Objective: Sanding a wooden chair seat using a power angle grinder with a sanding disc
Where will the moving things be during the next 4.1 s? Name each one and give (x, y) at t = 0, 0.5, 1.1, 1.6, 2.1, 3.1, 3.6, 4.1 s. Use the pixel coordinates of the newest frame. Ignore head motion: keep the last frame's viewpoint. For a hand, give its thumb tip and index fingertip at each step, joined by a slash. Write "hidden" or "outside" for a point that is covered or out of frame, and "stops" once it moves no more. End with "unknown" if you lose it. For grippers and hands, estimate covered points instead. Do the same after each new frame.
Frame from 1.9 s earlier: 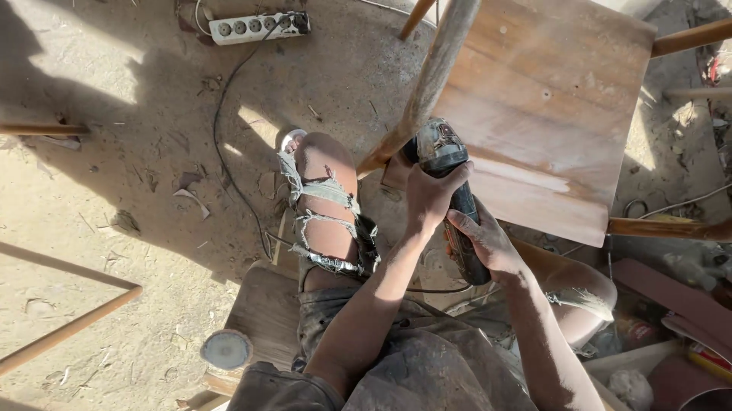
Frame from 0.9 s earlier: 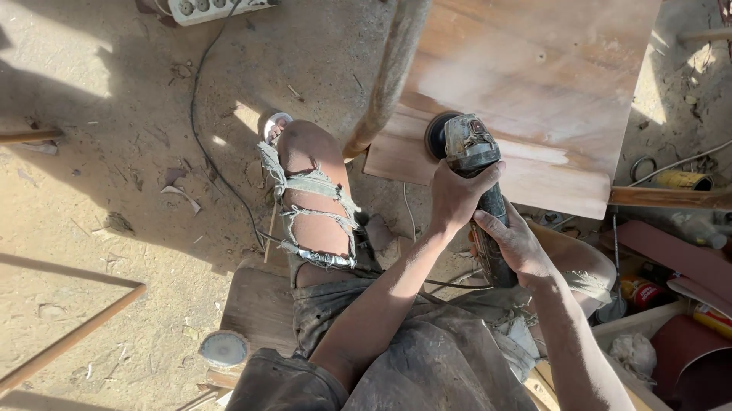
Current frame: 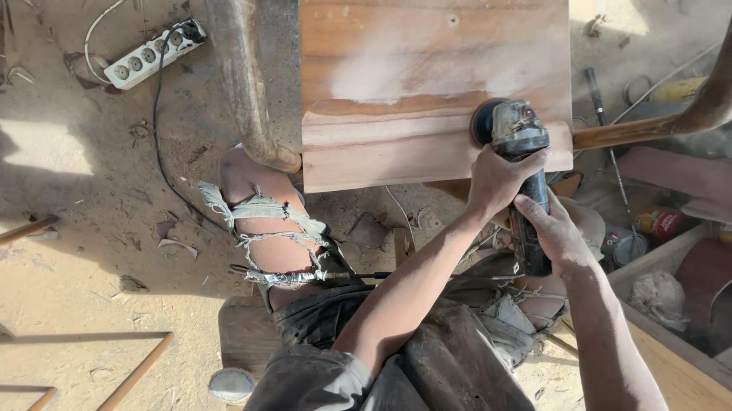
angle grinder with sanding disc: (525, 180) (424, 186) (507, 173) (473, 172) (516, 160) (420, 175) (518, 159) (520, 167)
left hand: (556, 149)/(514, 145) (458, 155)/(411, 141) (564, 149)/(506, 121) (517, 146)/(480, 133) (572, 143)/(535, 124) (462, 151)/(425, 138) (549, 152)/(511, 132) (549, 158)/(514, 135)
right hand: (509, 197)/(516, 183) (441, 195)/(436, 179) (512, 173)/(499, 160) (483, 170)/(472, 160) (512, 165)/(506, 153) (430, 171)/(413, 174) (539, 160)/(513, 162) (540, 169)/(514, 162)

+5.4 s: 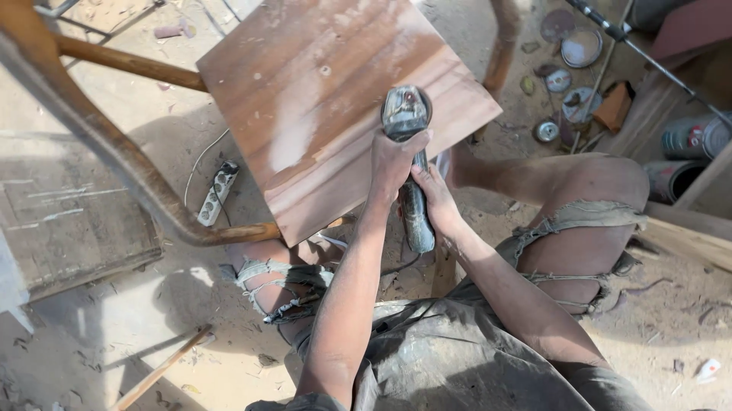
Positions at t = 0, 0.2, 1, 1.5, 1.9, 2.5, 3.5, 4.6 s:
angle grinder with sanding disc: (412, 166) (374, 194) (452, 190) (403, 210) (313, 232) (307, 234) (397, 160) (339, 230)
left hand: (435, 135)/(411, 133) (389, 160)/(371, 159) (462, 158)/(435, 149) (396, 181)/(394, 181) (279, 206)/(296, 209) (269, 213)/(289, 213) (367, 132)/(380, 135) (308, 208)/(319, 204)
right hand: (412, 166)/(407, 172) (373, 195)/(370, 198) (453, 196)/(458, 175) (414, 213)/(413, 200) (316, 239)/(323, 218) (306, 240)/(320, 217) (402, 167)/(411, 162) (345, 235)/(355, 218)

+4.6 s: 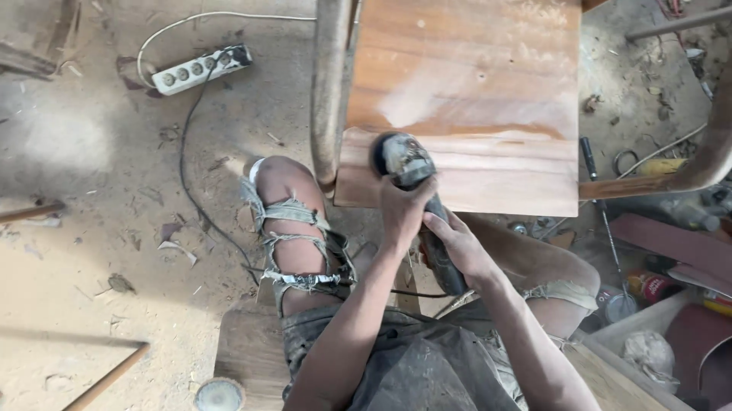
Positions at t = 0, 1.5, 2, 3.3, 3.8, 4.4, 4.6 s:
angle grinder with sanding disc: (423, 208) (388, 197) (386, 190) (541, 191) (440, 199) (397, 179) (434, 182)
left hand: (450, 174)/(423, 174) (393, 163)/(376, 167) (384, 156)/(369, 163) (569, 163)/(531, 170) (460, 173)/(445, 174) (408, 142)/(391, 154) (445, 145)/(423, 159)
right hand: (424, 216)/(423, 207) (390, 203)/(392, 203) (386, 195)/(390, 197) (547, 197)/(540, 215) (452, 205)/(441, 216) (398, 182)/(404, 194) (430, 183)/(435, 193)

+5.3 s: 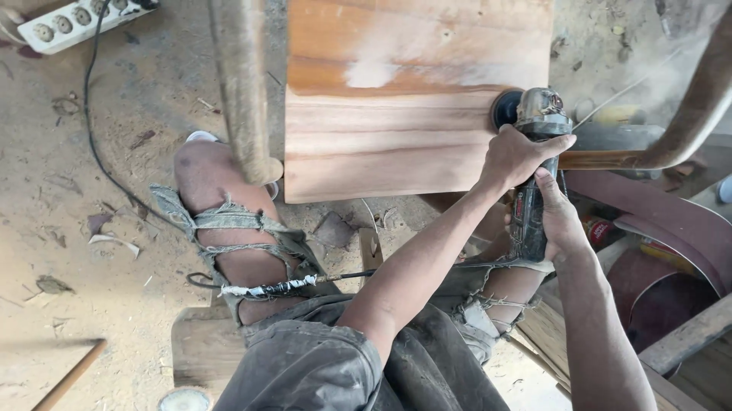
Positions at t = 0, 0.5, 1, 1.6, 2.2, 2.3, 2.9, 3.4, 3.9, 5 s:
angle grinder with sanding disc: (536, 171) (431, 177) (532, 177) (544, 178) (451, 178) (441, 175) (437, 198) (483, 212) (360, 190) (470, 178)
left hand: (584, 144)/(529, 146) (478, 149)/(429, 138) (587, 158)/(533, 136) (599, 169)/(548, 144) (502, 163)/(453, 134) (487, 160)/(440, 136) (468, 162)/(432, 156) (540, 189)/(491, 183) (391, 143)/(360, 152) (522, 140)/(470, 146)
right hand: (538, 168)/(527, 187) (450, 183)/(433, 177) (547, 178)/(521, 172) (557, 180)/(533, 174) (463, 181)/(441, 179) (454, 181)/(432, 178) (455, 201)/(434, 195) (475, 230)/(474, 208) (353, 222)/(358, 185) (461, 203)/(464, 183)

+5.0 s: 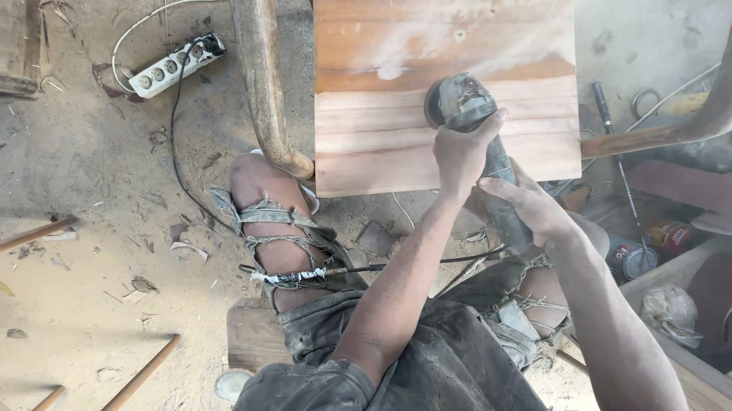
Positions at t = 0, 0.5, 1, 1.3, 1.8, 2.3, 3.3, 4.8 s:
angle grinder with sanding disc: (484, 158) (552, 147) (512, 176) (359, 181) (369, 174) (485, 164) (449, 176) (524, 161)
left hand: (525, 112)/(484, 128) (580, 110)/(561, 127) (551, 152)/(514, 152) (373, 144)/(362, 150) (378, 131)/(366, 144) (513, 122)/(477, 134) (486, 140)/(455, 143) (566, 117)/(515, 131)
right hand: (475, 181)/(480, 164) (544, 174)/(545, 162) (502, 193)/(495, 203) (356, 211)/(366, 195) (365, 204)/(375, 189) (469, 185)/(477, 175) (441, 196)/(445, 190) (507, 181)/(517, 172)

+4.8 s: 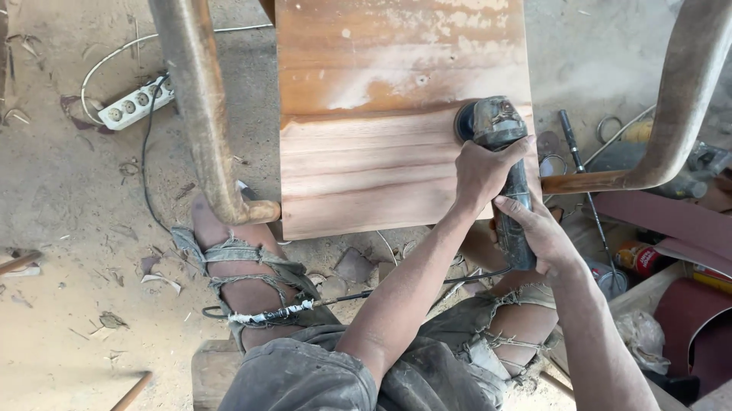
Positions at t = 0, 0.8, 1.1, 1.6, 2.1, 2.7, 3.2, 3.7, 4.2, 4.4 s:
angle grinder with sanding disc: (507, 178) (445, 189) (322, 190) (366, 177) (449, 168) (538, 165) (444, 180) (498, 160) (498, 164) (510, 162)
left hand: (544, 139)/(498, 148) (480, 164)/(458, 160) (337, 150)/(321, 158) (385, 130)/(369, 143) (483, 125)/(448, 140) (583, 132)/(539, 144) (485, 152)/(459, 149) (553, 135)/(512, 136) (556, 140)/(514, 140) (564, 141)/(521, 142)
right hand: (492, 197)/(501, 187) (435, 203)/(437, 206) (317, 214)/(329, 203) (355, 199)/(369, 190) (436, 184)/(445, 185) (517, 178)/(521, 184) (437, 194)/(441, 193) (494, 167)/(492, 173) (488, 173)/(483, 177) (501, 170)/(491, 180)

